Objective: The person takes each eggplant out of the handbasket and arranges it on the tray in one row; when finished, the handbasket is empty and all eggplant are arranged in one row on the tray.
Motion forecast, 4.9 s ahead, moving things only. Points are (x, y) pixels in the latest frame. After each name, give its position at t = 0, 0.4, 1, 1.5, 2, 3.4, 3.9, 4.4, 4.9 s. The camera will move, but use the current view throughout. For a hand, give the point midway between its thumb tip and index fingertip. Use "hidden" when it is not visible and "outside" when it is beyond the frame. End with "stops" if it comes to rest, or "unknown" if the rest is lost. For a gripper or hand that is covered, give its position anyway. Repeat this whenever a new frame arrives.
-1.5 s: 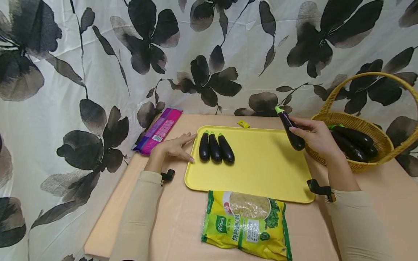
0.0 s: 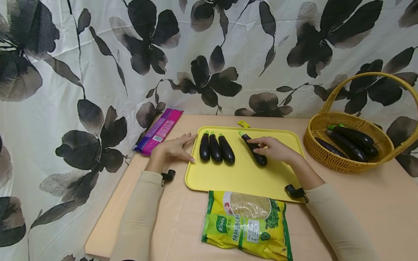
dark eggplant with green stem: (255, 150) (251, 153) (243, 150) (238, 151) stops
right hand: (250, 146) (246, 148) (238, 147) (234, 148) (234, 148) (315, 114) (329, 126) (332, 131) (334, 135)

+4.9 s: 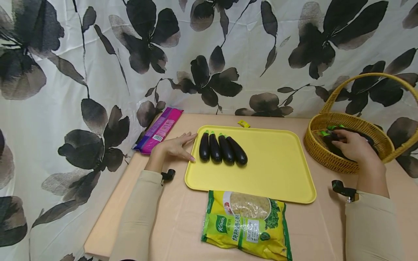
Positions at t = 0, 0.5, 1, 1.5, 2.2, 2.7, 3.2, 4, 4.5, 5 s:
dark eggplant with green stem: (335, 146) (335, 146) (336, 147) (335, 147) (339, 141) (318, 132) (297, 134) (274, 140) (262, 143) (259, 148)
right hand: (335, 136) (336, 140) (336, 143) (334, 142) (335, 128) (315, 122) (294, 125) (269, 132) (256, 139) (251, 144)

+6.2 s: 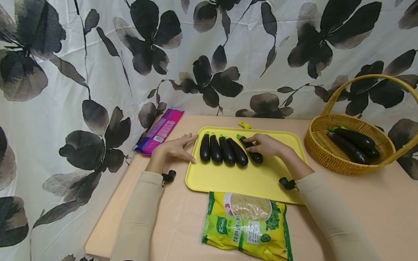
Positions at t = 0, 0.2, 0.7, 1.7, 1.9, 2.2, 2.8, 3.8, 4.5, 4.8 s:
right hand: (244, 145) (244, 145) (244, 148) (252, 138) (267, 128) (293, 119) (314, 119) (346, 126) (352, 133) (353, 136)

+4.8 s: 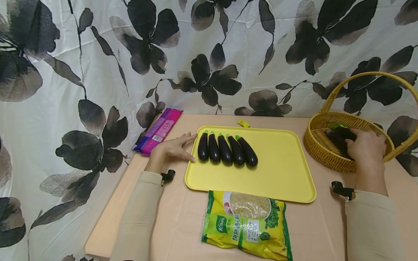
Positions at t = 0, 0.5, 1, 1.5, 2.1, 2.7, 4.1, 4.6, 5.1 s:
dark eggplant with green stem: (353, 135) (350, 135) (342, 127) (333, 119) (309, 120) (292, 126) (263, 148) (260, 151) (258, 152)
right hand: (352, 133) (348, 133) (346, 124) (338, 118) (313, 119) (296, 125) (264, 151) (262, 155) (260, 156)

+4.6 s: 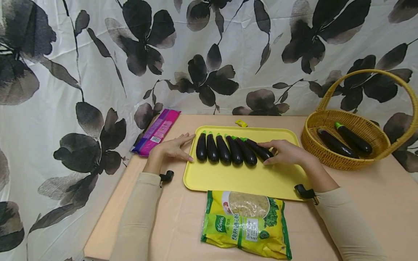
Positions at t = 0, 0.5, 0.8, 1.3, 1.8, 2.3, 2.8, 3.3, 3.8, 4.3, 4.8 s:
right hand: (260, 154) (259, 155) (262, 148) (283, 124) (301, 116) (319, 116) (329, 124) (329, 128) (330, 134) (329, 136) (331, 127)

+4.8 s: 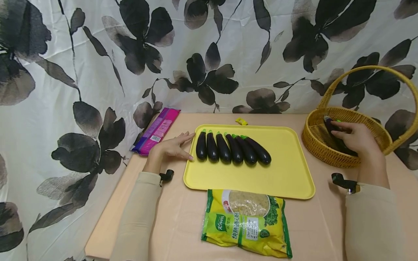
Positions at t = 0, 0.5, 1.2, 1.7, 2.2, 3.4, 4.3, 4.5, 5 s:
dark eggplant with grayish stem: (338, 137) (334, 127) (315, 123) (301, 129) (290, 134) (276, 152) (276, 150) stops
right hand: (332, 126) (332, 113) (313, 112) (297, 118) (284, 125) (268, 144) stops

